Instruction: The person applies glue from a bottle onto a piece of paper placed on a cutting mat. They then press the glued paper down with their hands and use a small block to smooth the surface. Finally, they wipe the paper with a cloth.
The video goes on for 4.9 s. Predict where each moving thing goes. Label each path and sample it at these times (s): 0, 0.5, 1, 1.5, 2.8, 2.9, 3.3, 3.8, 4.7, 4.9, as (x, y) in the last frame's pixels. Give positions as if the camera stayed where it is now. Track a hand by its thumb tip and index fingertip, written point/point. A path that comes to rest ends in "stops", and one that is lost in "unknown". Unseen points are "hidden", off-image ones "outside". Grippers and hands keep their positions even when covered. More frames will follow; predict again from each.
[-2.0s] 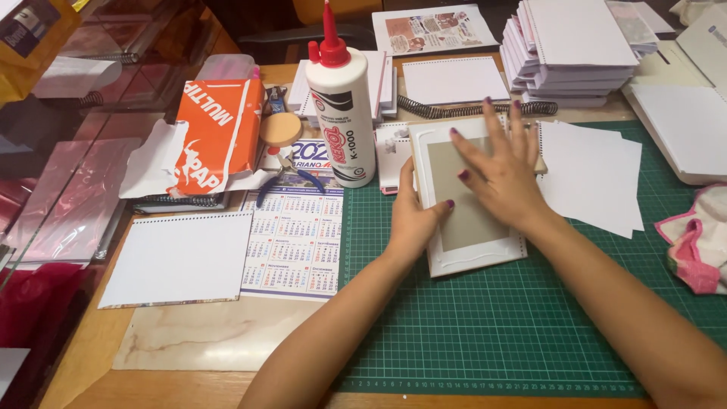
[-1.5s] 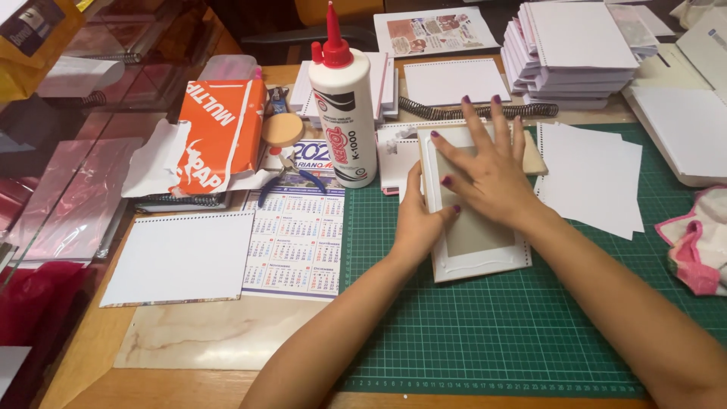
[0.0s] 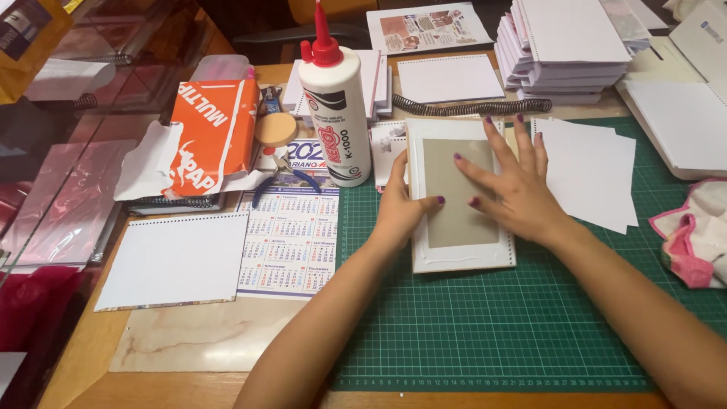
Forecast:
grey cover board with white border: (460, 194) (465, 221) (495, 174) (482, 179) (475, 180) (473, 181) (472, 185) (477, 187) (468, 186) (472, 182)
left hand: (442, 197)/(415, 145) (444, 221)/(445, 163) (413, 155)/(434, 156) (446, 196)/(428, 163) (446, 196)/(429, 167) (447, 195)/(430, 166) (446, 197)/(431, 166) (450, 198)/(436, 167) (445, 195)/(428, 167) (448, 194)/(429, 164)
right hand: (464, 202)/(455, 163) (487, 184)/(497, 102) (532, 147)/(577, 90) (529, 157)/(542, 109) (500, 171)/(495, 121) (488, 176)/(481, 128) (436, 203)/(427, 155) (423, 211)/(411, 160) (448, 197)/(448, 146) (493, 171)/(494, 132)

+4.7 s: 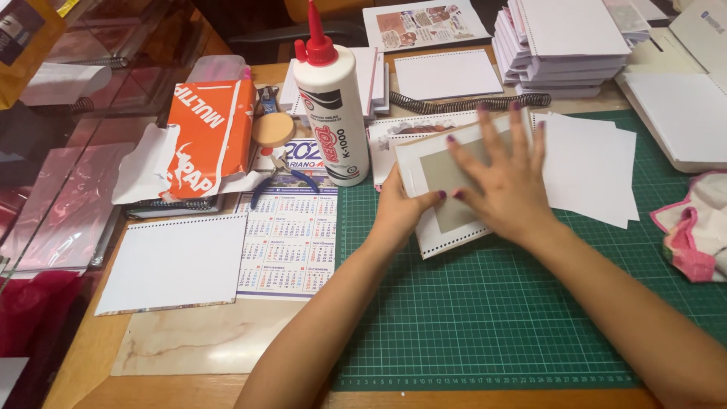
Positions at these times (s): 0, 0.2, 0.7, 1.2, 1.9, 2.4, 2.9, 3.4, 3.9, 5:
grey cover board with white border: (468, 183) (472, 179) (467, 178) (485, 210) (473, 183) (470, 190) (470, 191) (470, 193) (470, 197) (454, 194)
left hand: (445, 192)/(427, 165) (448, 192)/(429, 162) (445, 189)/(427, 159) (453, 215)/(447, 163) (441, 183)/(412, 152) (442, 187)/(416, 154) (443, 187)/(417, 153) (443, 188)/(418, 157) (443, 188)/(418, 157) (428, 184)/(403, 150)
right hand: (448, 194)/(447, 143) (493, 168)/(494, 128) (481, 205)/(469, 155) (483, 201)/(469, 112) (486, 164)/(517, 84) (485, 155)/(482, 104) (470, 168)/(460, 113) (467, 176)/(448, 129) (462, 186)/(439, 147) (446, 218)/(427, 171)

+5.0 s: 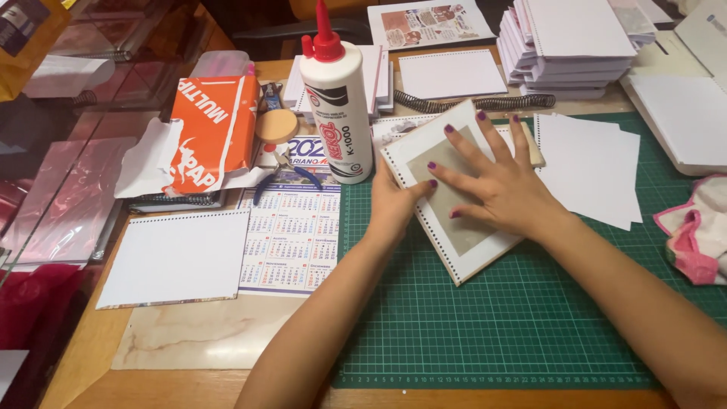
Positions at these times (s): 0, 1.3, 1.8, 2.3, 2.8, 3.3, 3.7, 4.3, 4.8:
grey cover board with white border: (460, 191) (482, 276) stops
left hand: (433, 182)/(407, 147) (482, 270)/(482, 237) (485, 301)/(488, 228) (483, 298)/(477, 225) (484, 292)/(474, 216) (482, 289)/(473, 223) (483, 289)/(471, 224) (485, 289)/(473, 222) (490, 260)/(491, 226)
right hand: (450, 216)/(432, 168) (563, 259)/(523, 230) (572, 273)/(519, 258) (510, 312)/(482, 272) (513, 291)/(488, 259) (513, 285)/(492, 253) (518, 318)/(485, 280) (524, 310)/(496, 273) (542, 261)/(536, 252)

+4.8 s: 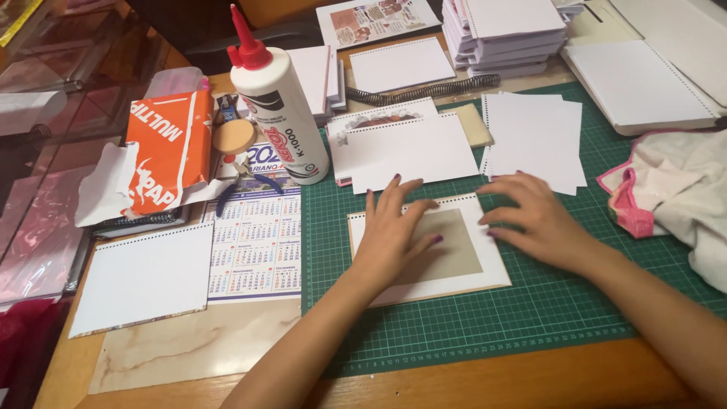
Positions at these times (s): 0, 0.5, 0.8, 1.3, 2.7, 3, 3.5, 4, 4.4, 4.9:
white hole-punched sheet: (410, 153) (410, 153) (410, 153) (410, 153) (411, 146) (414, 135) (447, 176) (445, 243) (433, 236) (433, 235)
white cloth with pink trim: (671, 195) (678, 180) (685, 176) (672, 175) (634, 189) stops
left hand: (437, 239)/(434, 207) (435, 231)/(437, 221) (443, 236)/(444, 227) (434, 230)/(437, 224) (380, 180)/(382, 177) (380, 170)/(384, 167) (342, 198)/(331, 166) (360, 239)/(362, 249) (342, 230)/(344, 217) (366, 253)/(358, 230)
right hand: (489, 234)/(483, 226) (610, 232)/(621, 207) (616, 210)/(618, 205) (613, 206)/(626, 213) (460, 142)/(467, 116) (459, 134)/(472, 84) (518, 191)/(535, 125) (504, 231)/(515, 164) (490, 220)/(499, 169) (489, 218)/(500, 167)

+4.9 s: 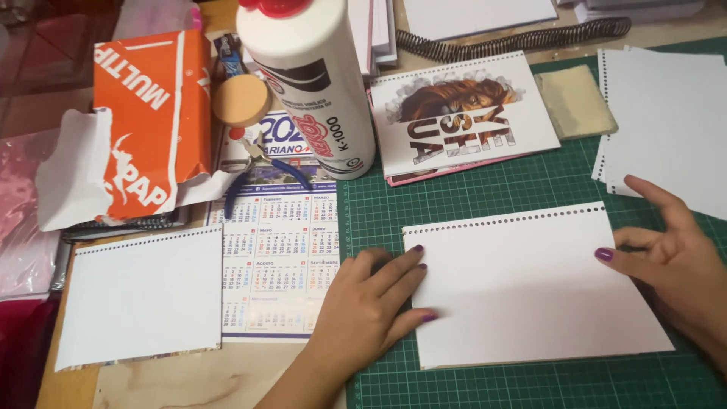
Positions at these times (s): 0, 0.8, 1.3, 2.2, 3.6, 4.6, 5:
white hole-punched sheet: (529, 286) (527, 281) (526, 281) (517, 287) (513, 288) stops
left hand: (438, 314)/(422, 271) (435, 309)/(419, 262) (435, 308)/(418, 264) (432, 306)/(420, 262) (432, 304)/(417, 263) (434, 300)/(419, 264) (428, 291)/(420, 268)
right hand: (602, 255)/(626, 178) (600, 256)/(627, 178) (601, 258)/(623, 178) (597, 254)/(602, 213) (595, 254)/(582, 230) stops

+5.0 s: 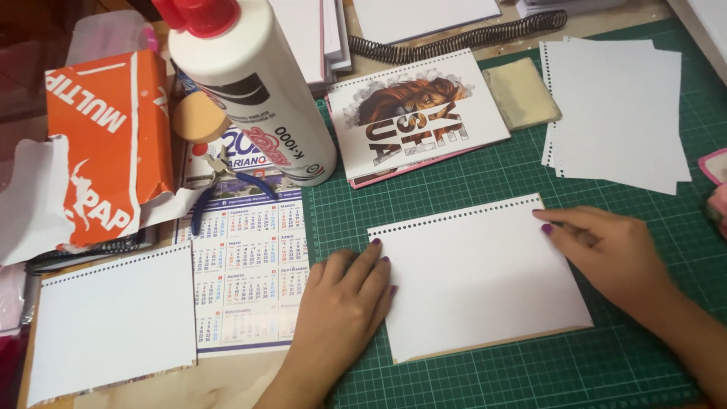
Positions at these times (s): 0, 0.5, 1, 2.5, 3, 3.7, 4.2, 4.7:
small beige smoothing block: (520, 94) (520, 94) (520, 94) (492, 199) (387, 218) (425, 207) (451, 204) (488, 208)
left hand: (394, 285)/(385, 264) (501, 325)/(488, 268) (514, 327)/(492, 267) (517, 319)/(480, 272) (519, 326)/(489, 265) (515, 329)/(490, 268) (511, 331)/(489, 271) (509, 330)/(489, 272)
right hand: (552, 234)/(540, 214) (548, 237)/(535, 219) (540, 235)/(533, 213) (494, 205)/(463, 183) (383, 233)/(367, 209) (437, 223)/(418, 199) (458, 227)/(439, 211) (485, 225)/(477, 216)

